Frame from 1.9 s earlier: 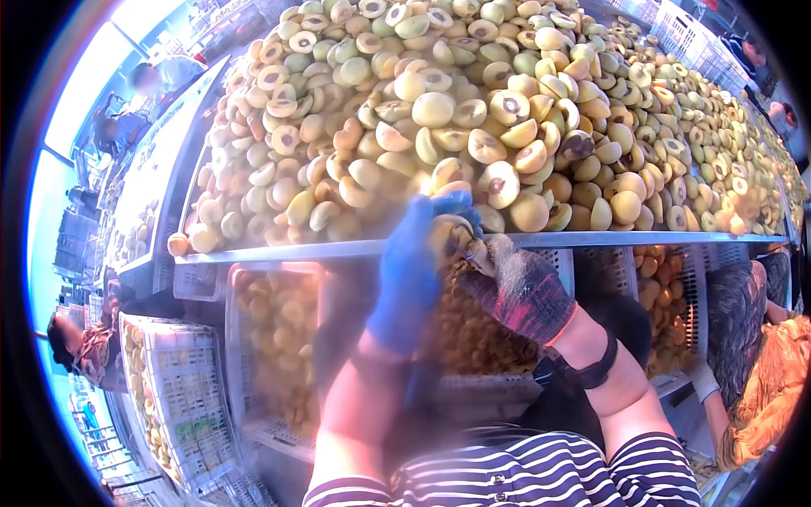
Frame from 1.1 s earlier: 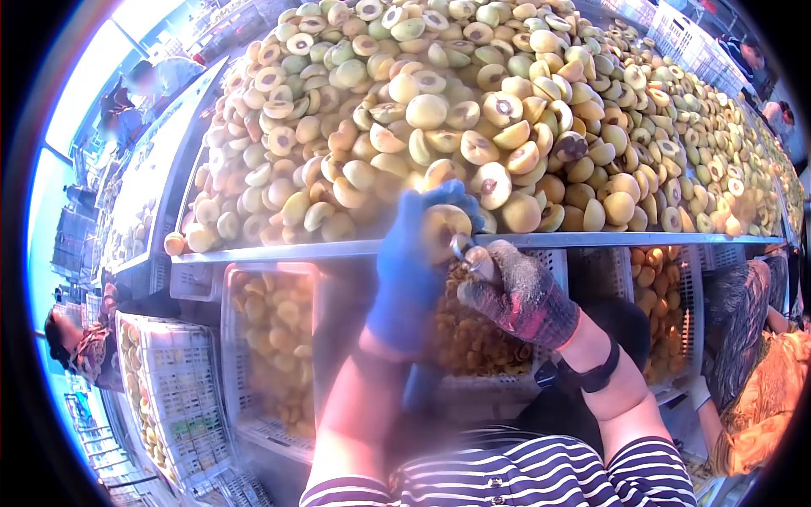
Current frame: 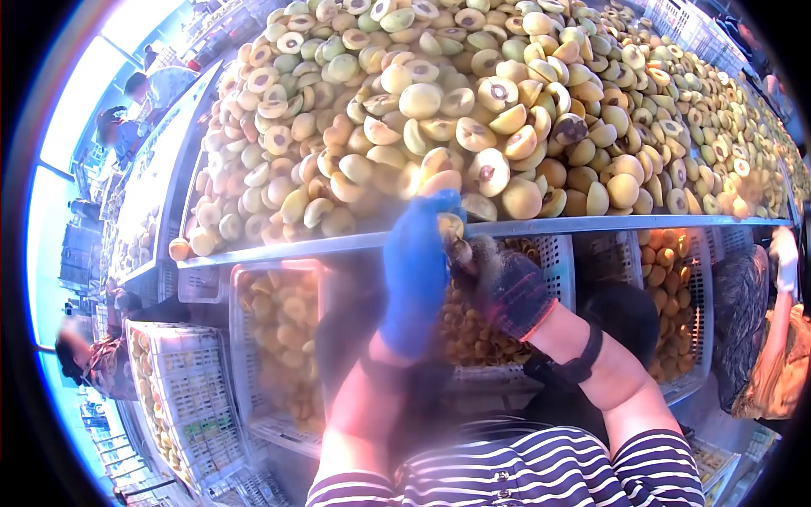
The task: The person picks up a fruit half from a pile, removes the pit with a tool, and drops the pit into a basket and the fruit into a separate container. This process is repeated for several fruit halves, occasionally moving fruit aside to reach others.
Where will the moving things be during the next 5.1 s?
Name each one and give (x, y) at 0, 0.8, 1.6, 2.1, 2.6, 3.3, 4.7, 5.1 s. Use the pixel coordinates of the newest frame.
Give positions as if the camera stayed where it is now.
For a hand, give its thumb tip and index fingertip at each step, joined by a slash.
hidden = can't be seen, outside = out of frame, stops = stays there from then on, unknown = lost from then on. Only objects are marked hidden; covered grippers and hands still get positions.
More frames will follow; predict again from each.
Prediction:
metal pitting tool: (461, 253) (463, 275) (494, 289) (536, 216) (468, 238) (457, 263) (492, 236) (477, 229)
yellow fruit half: (449, 231) (462, 246) hidden hidden hidden hidden hidden hidden
yellow-orange fruit half: (440, 184) (440, 184) (440, 184) (496, 230) (441, 218) (449, 232) hidden hidden
yellow fruit half: hidden hidden hidden hidden hidden hidden (452, 210) (455, 235)
left hand: (420, 205)/(454, 201) (453, 199)/(478, 218) (288, 256)/(263, 233) (489, 252)/(485, 205) (394, 190)/(438, 173) (419, 195)/(454, 200) (447, 187)/(459, 174) (467, 230)/(474, 196)
right hand: (457, 273)/(465, 249) (453, 309)/(441, 291) (505, 340)/(494, 310) (522, 240)/(509, 235) (454, 269)/(466, 237) (445, 303)/(441, 284) (478, 272)/(488, 238) (467, 255)/(487, 211)

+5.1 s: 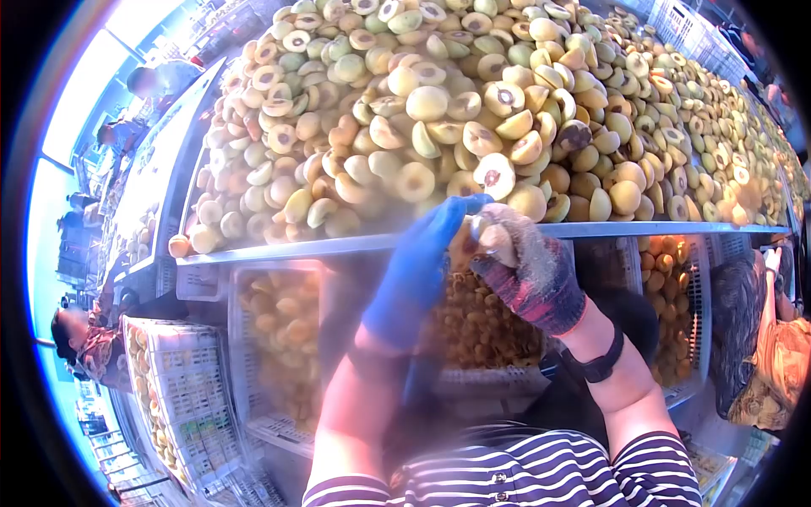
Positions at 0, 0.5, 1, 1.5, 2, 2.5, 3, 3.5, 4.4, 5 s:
metal pitting tool: (485, 233) (486, 251) (484, 262) (482, 243) (474, 246) (472, 256) (472, 263) (473, 280) (518, 241) (503, 214)
yellow fruit half: (464, 238) (456, 238) (465, 243) (452, 230) (456, 223) (467, 229) (470, 233) (475, 251) hidden hidden
pale yellow fruit half: (414, 181) (414, 181) (414, 181) (414, 181) (414, 181) (414, 181) (414, 181) (414, 181) (447, 216) (472, 243)
left hand: (476, 234)/(482, 201) (465, 221)/(471, 202) (470, 224)/(475, 211) (450, 204)/(459, 193) (428, 192)/(450, 179) (445, 199)/(468, 186) (457, 216)/(475, 187) (456, 211)/(501, 216) (454, 188)/(422, 162) (489, 250)/(472, 187)
right hand: (475, 259)/(496, 216) (473, 288)/(484, 250) (476, 286)/(491, 259) (470, 271)/(478, 244) (458, 274)/(460, 255) (453, 284)/(464, 260) (459, 294)/(449, 279) (479, 299)/(461, 321) (518, 279)/(507, 266) (486, 250)/(495, 215)

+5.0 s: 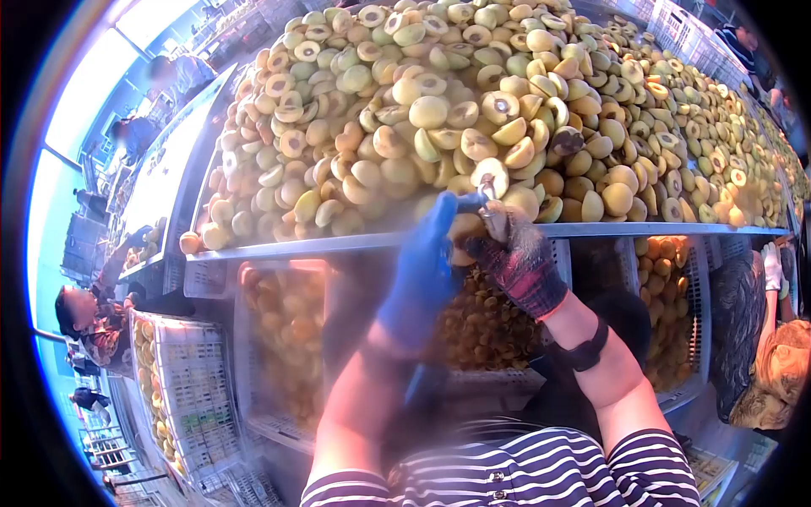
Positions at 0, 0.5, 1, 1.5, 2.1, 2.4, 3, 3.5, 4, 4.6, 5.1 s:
metal pitting tool: (493, 210) (462, 246) (457, 285) (516, 247) (510, 220) (505, 205) (465, 235) (467, 248) (460, 267) (510, 291) (516, 285)
pale yellow fruit half: (464, 236) (448, 223) (454, 259) hidden hidden hidden hidden hidden hidden hidden hidden
pale green fruit half: hidden hidden hidden (445, 215) (442, 207) (466, 227) (439, 216) (453, 216) (459, 239) hidden hidden
left hand: (478, 240)/(463, 185) (417, 187)/(457, 189) (428, 210)/(461, 210) (376, 241)/(371, 215) (452, 181)/(449, 188) (475, 215)/(465, 197) (431, 190)/(451, 183) (455, 208)/(462, 192) (456, 197)/(480, 210) (403, 217)/(383, 189) (444, 195)/(445, 177)
right hand: (478, 243)/(486, 211) (444, 271)/(449, 248) (469, 310)/(449, 318) (510, 280)/(505, 255) (497, 246)/(500, 233) (477, 242)/(479, 218) (448, 262)/(452, 240) (443, 270)/(448, 249) (470, 284)/(453, 297) (523, 313)/(526, 292) (529, 304)/(527, 283)

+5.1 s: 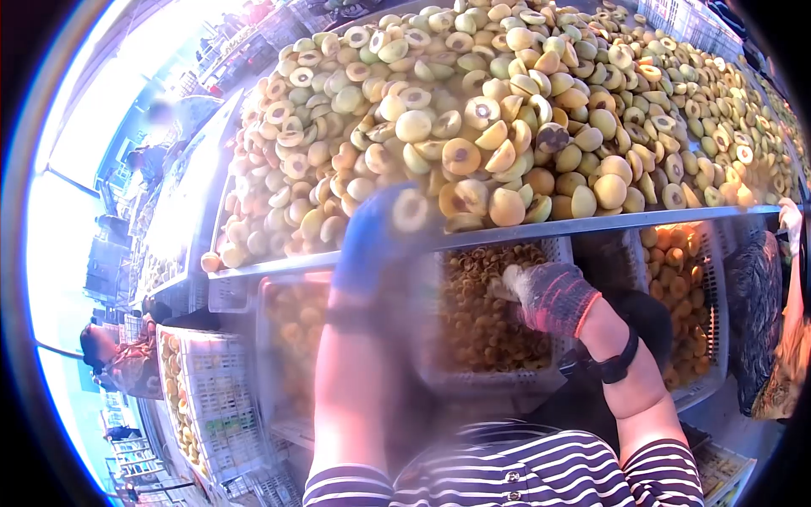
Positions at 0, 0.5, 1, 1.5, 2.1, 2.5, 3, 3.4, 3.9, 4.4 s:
metal pitting tool: (502, 286) (453, 248) (437, 257) (442, 258) (445, 280) (449, 287) (488, 276) (517, 228) (450, 244) (464, 220)
yellow-green fruit half: (409, 209) (433, 229) (436, 233) (441, 232) (446, 255) (439, 253) hidden hidden hidden hidden
pale yellow fruit half: (464, 223) (464, 223) (464, 223) (464, 223) (464, 223) (464, 223) (464, 223) (459, 211) (434, 229) (452, 239)
left hand: (420, 206)/(423, 189) (413, 211)/(432, 197) (419, 221)/(432, 208) (429, 214)/(440, 200) (439, 229)/(462, 236) (431, 230)/(460, 233) (330, 259)/(324, 238) (474, 204)/(463, 202) (436, 221)/(423, 190) (436, 222)/(454, 213)
right hand: (516, 304)/(514, 284) (443, 272)/(453, 251) (416, 278)/(412, 259) (421, 279)/(420, 264) (444, 306)/(435, 307) (455, 318)/(442, 313) (493, 322)/(474, 299) (499, 256)/(509, 246) (434, 265)/(441, 241) (446, 258)/(455, 222)

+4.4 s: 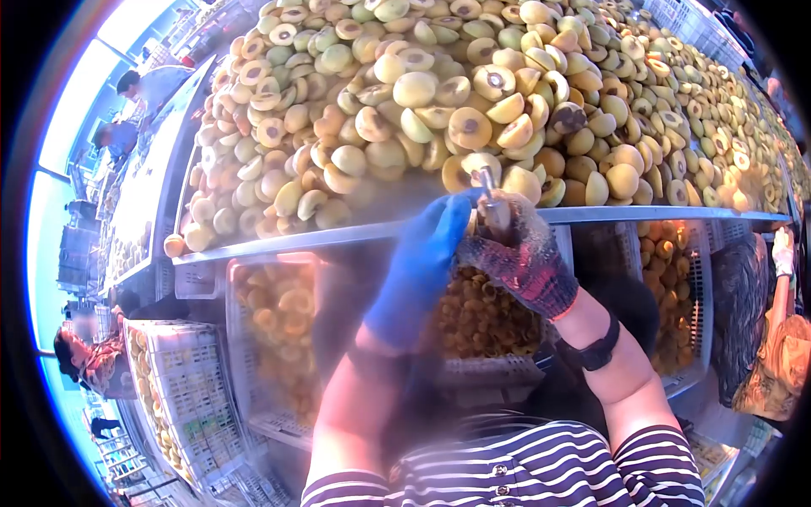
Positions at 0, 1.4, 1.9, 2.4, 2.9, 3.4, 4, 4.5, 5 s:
metal pitting tool: (492, 203) (470, 257) (465, 267) (459, 270) (456, 316) (502, 304) (534, 261) (475, 237) (444, 245)
pale yellow fruit half: (469, 223) (459, 226) (448, 239) (456, 237) (450, 273) hidden hidden hidden hidden
orange fruit half: (455, 172) (455, 172) (455, 172) (455, 172) (455, 172) (455, 172) (447, 193) (439, 215) (425, 226)
left hand: (461, 203)/(476, 193) (445, 210)/(471, 203) (432, 206)/(461, 199) (438, 194)/(465, 221) (460, 249)/(474, 257) (466, 302)/(464, 258) (508, 189)/(486, 149) (427, 203)/(444, 174) (413, 212)/(422, 205)
right hand: (469, 248)/(479, 204) (449, 287)/(452, 258) (472, 306)/(452, 290) (452, 309)/(440, 291) (482, 359)/(449, 340) (511, 341)/(500, 325) (538, 298)/(547, 270) (461, 274)/(460, 240) (438, 281)/(449, 248)

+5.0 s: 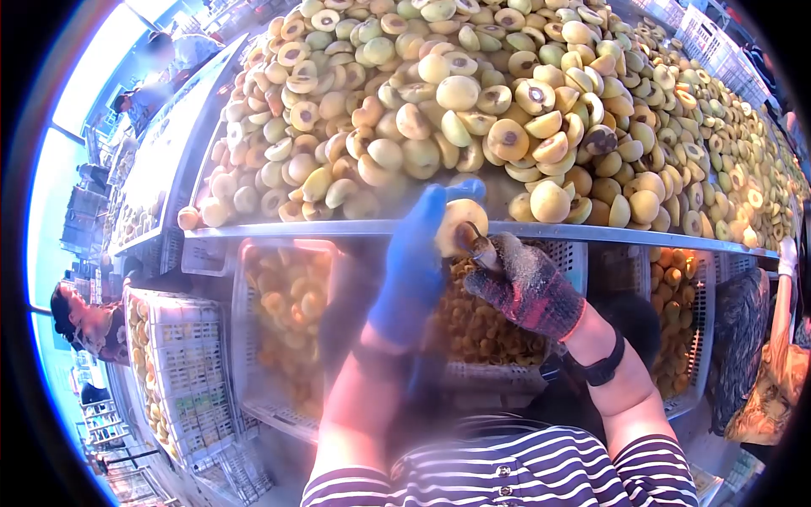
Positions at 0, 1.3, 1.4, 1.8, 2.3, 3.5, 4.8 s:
metal pitting tool: (480, 248) (491, 316) (505, 306) (555, 267) (539, 247) (506, 246) (501, 259)
orange fruit half: (461, 228) (483, 255) (480, 266) hidden hidden hidden hidden
yellow-green fruit half: hidden (473, 194) (473, 194) (473, 194) (494, 203) (487, 223) (498, 227)
left hand: (461, 213)/(467, 208) (488, 244)/(490, 217) (493, 269)/(481, 236) (403, 210)/(354, 177) (519, 219)/(516, 166) (506, 213)/(498, 175) (493, 211)/(508, 193)
right hand: (471, 283)/(485, 252) (486, 335)/(491, 299) (497, 351)/(499, 339) (552, 309)/(561, 270) (529, 286)/(540, 243) (490, 276)/(501, 238) (483, 284)/(476, 263)

